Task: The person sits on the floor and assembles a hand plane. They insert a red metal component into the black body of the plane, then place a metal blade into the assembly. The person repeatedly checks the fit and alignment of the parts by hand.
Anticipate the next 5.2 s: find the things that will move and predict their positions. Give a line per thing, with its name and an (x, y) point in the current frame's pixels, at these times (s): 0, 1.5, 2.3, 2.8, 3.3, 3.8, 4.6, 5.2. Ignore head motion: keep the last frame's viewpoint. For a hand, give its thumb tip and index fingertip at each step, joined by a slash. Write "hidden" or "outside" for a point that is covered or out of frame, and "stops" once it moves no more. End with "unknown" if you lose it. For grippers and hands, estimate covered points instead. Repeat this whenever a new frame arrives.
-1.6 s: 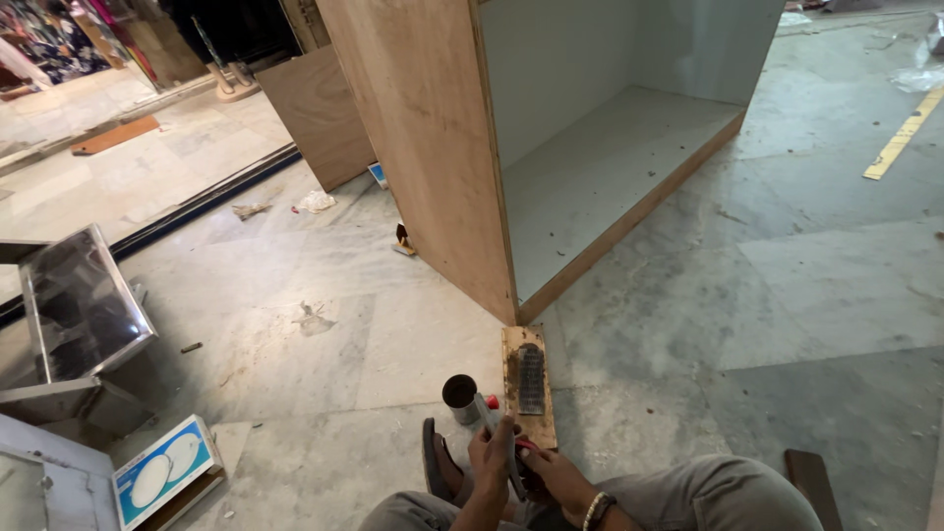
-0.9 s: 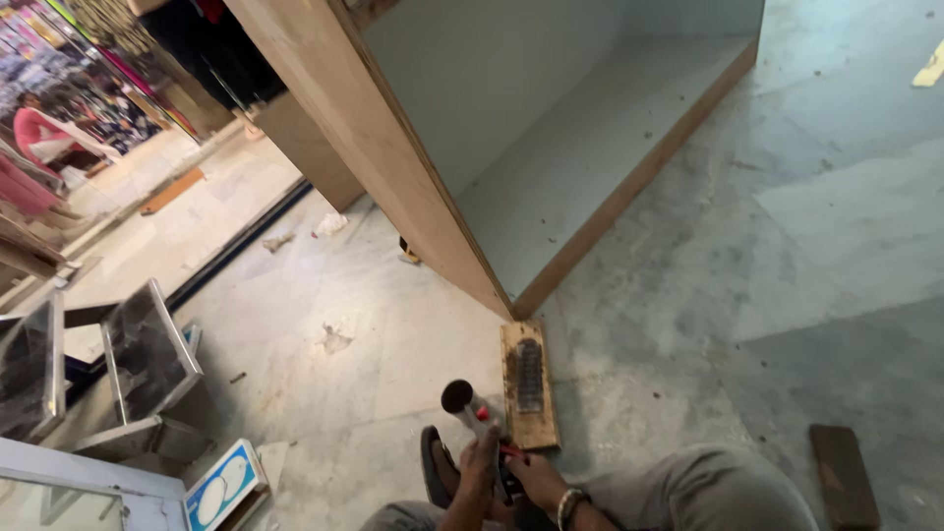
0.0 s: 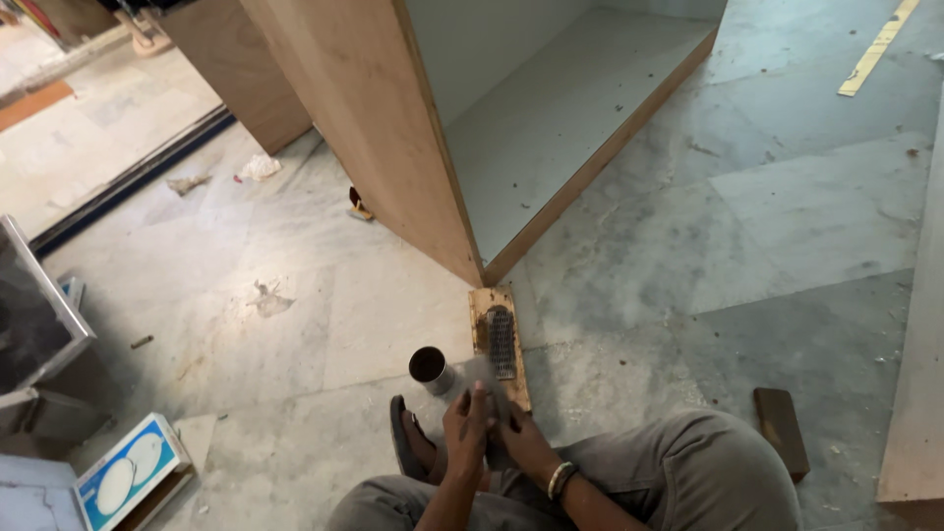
left hand: (474, 387)/(485, 402) (476, 395)/(480, 390) (469, 395)/(488, 383) (471, 395)/(491, 389) (477, 399)/(496, 387) (471, 396)/(494, 399) (466, 397)/(496, 389) (468, 398)/(498, 390)
right hand: (490, 419)/(488, 408) (489, 434)/(488, 409) (482, 435)/(490, 409) (481, 441)/(493, 409) (486, 436)/(498, 406) (482, 441)/(495, 406) (478, 447)/(494, 408) (480, 449)/(495, 408)

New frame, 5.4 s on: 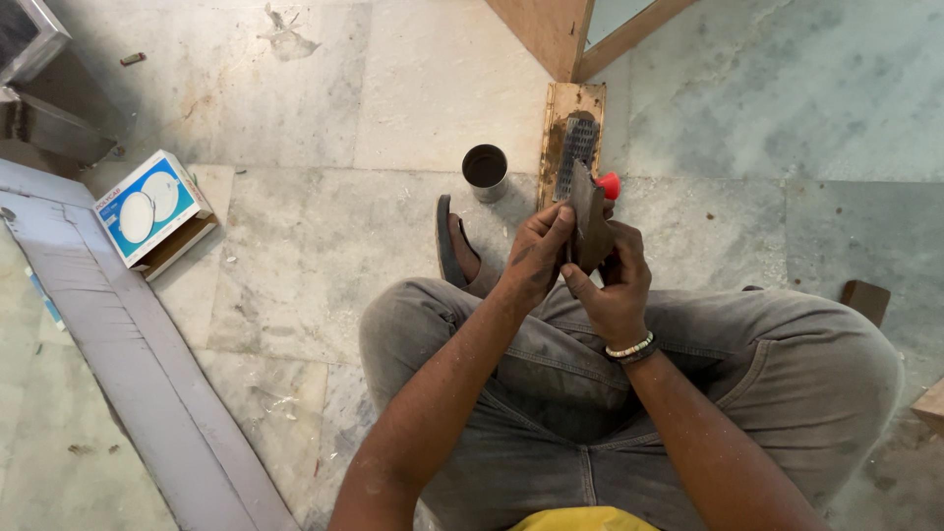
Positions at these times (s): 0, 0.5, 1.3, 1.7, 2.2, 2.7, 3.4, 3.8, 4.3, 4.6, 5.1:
metal hand plane with red knob: (590, 224) (573, 247) (607, 210) (627, 212) (632, 214) (623, 212) (627, 210) stops
left hand: (564, 209)/(596, 205) (517, 229)/(626, 207) (577, 231)/(605, 209) (612, 269)/(599, 197) (609, 265)/(604, 195) (643, 307)/(609, 195) (642, 304)/(612, 199) (641, 301)/(610, 197) (641, 297)/(607, 197) (624, 274)/(588, 185) (632, 281)/(597, 192)
right hand: (566, 269)/(595, 226) (564, 271)/(591, 248) (586, 254)/(615, 212) (626, 244)/(621, 205) (636, 247)/(614, 212) (624, 241)/(613, 197) (625, 237)/(610, 201) (625, 237)/(611, 201) (624, 235)/(614, 201) (599, 239)/(617, 212) (610, 235)/(619, 216)

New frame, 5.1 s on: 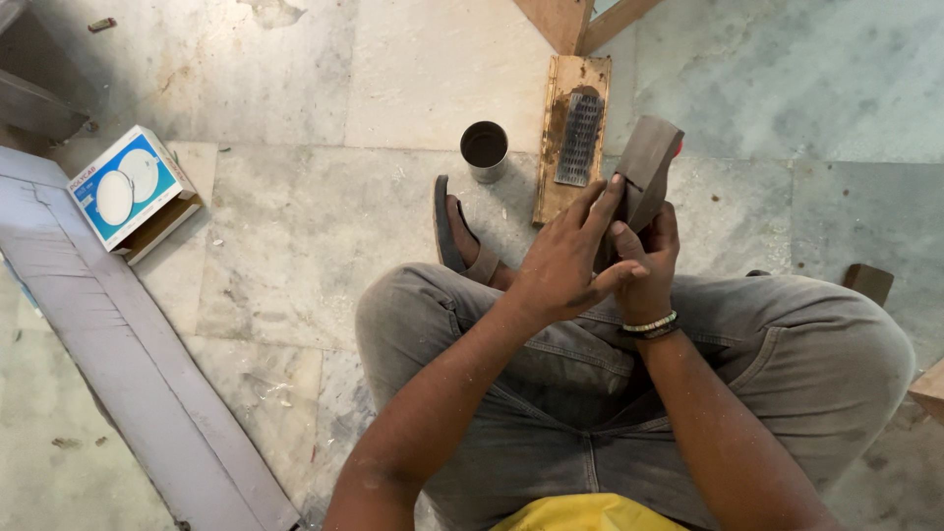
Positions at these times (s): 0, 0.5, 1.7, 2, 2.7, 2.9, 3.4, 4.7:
metal hand plane with red knob: (639, 187) (636, 184) (650, 119) (649, 115) (631, 176) (638, 178) (649, 176) (641, 182)
left hand: (646, 271)/(609, 174) (645, 272)/(623, 177) (589, 129)/(578, 125) (588, 129)/(576, 130) (663, 276)/(615, 136) (664, 269)/(623, 148) (668, 274)/(632, 161) (637, 285)/(601, 156)
right hand: (621, 220)/(629, 199) (614, 217)/(626, 194) (658, 128)/(698, 118) (653, 134)/(697, 114) (641, 193)/(638, 152) (645, 195)/(647, 156) (650, 197)/(653, 164) (608, 207)/(643, 167)

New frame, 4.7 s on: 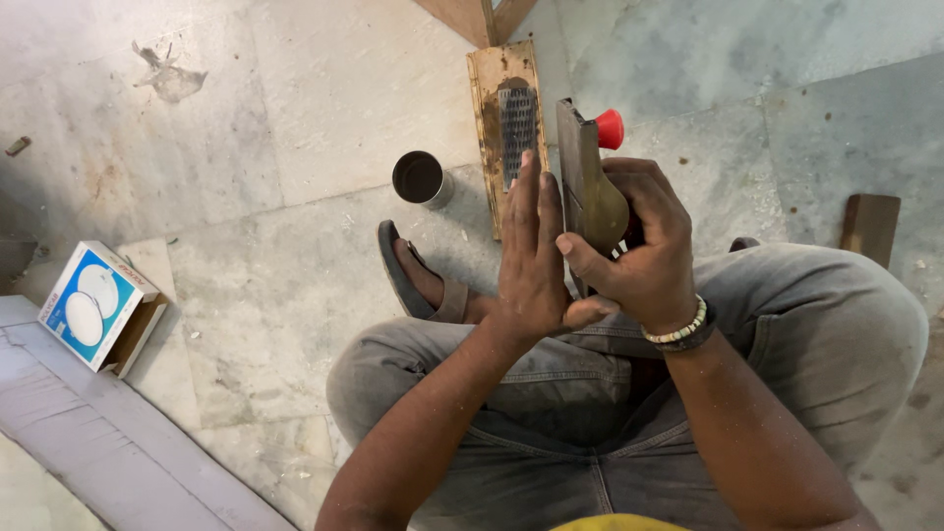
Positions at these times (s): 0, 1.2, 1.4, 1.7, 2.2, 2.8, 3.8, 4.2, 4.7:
metal hand plane with red knob: (593, 199) (587, 199) (586, 196) (593, 167) (649, 81) (631, 97) (591, 193) (604, 187) (624, 177)
left hand: (613, 315)/(541, 178) (604, 315)/(537, 178) (606, 311)/(538, 176) (614, 285)/(557, 166) (482, 189)/(471, 132) (509, 175)/(516, 139) (609, 247)/(547, 160) (614, 250)/(566, 150) (631, 254)/(593, 159)
right hand: (561, 238)/(592, 179) (559, 239)/(593, 182) (554, 235)/(590, 178) (572, 201)/(597, 162) (636, 95)/(660, 61) (622, 110)/(638, 81) (602, 205)/(591, 180) (618, 208)/(606, 181) (636, 195)/(630, 173)

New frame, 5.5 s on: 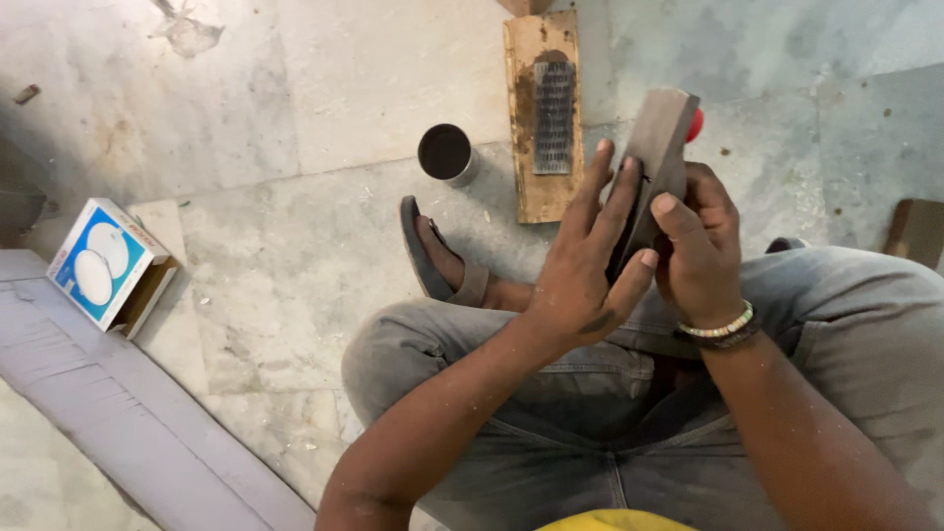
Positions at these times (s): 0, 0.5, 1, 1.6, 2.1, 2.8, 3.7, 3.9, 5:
metal hand plane with red knob: (649, 184) (650, 182) (652, 174) (639, 170) (649, 164) (643, 177) (655, 162) (664, 158) (686, 139)
left hand: (649, 254)/(623, 166) (649, 260)/(619, 166) (667, 253)/(641, 159) (670, 256)/(614, 151) (643, 232)/(624, 156) (663, 273)/(626, 166) (692, 250)/(633, 154) (686, 252)/(643, 150) (554, 160)/(579, 146)
right hand: (666, 198)/(655, 176) (670, 196)/(656, 180) (666, 181)/(648, 161) (647, 183)/(624, 155) (641, 185)/(627, 157) (654, 192)/(635, 162) (639, 165)/(632, 146) (653, 165)/(641, 141) (662, 154)/(714, 96)

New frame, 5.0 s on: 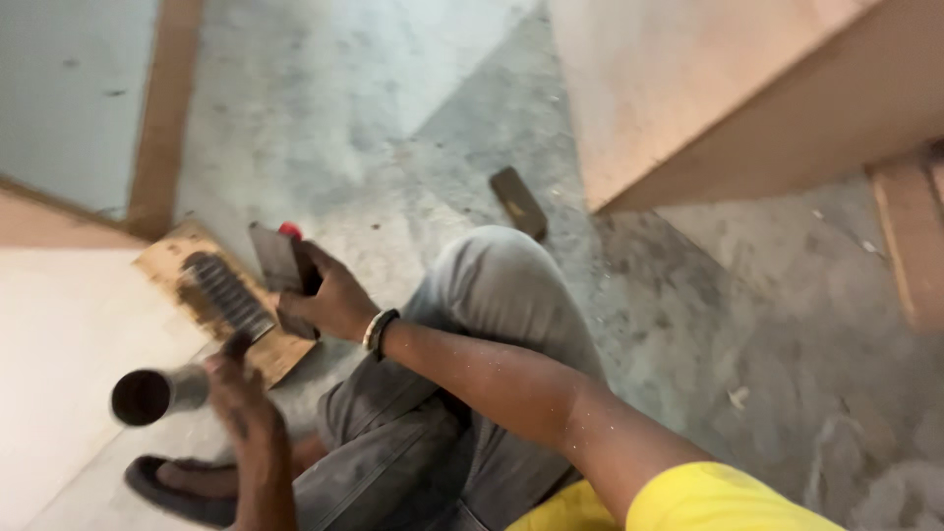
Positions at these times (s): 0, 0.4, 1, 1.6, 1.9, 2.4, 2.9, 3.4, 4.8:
metal hand plane with red knob: (286, 277) (252, 259) (210, 281) (216, 284) (180, 352) (173, 365) (171, 373) (184, 377) outside
left hand: (199, 366)/(234, 331) (246, 364)/(220, 345) (145, 402)/(185, 377) (150, 368)/(159, 357) (110, 383)/(152, 349) (129, 374)/(179, 352) (119, 378)/(179, 353) (142, 380)/(188, 358) outside
right hand: (275, 299)/(281, 241) (241, 276)/(252, 249) (235, 269)/(240, 233) (212, 287)/(198, 268) (190, 360)/(160, 321) (186, 380)/(152, 334) (186, 375)/(153, 343) (187, 386)/(151, 351) outside

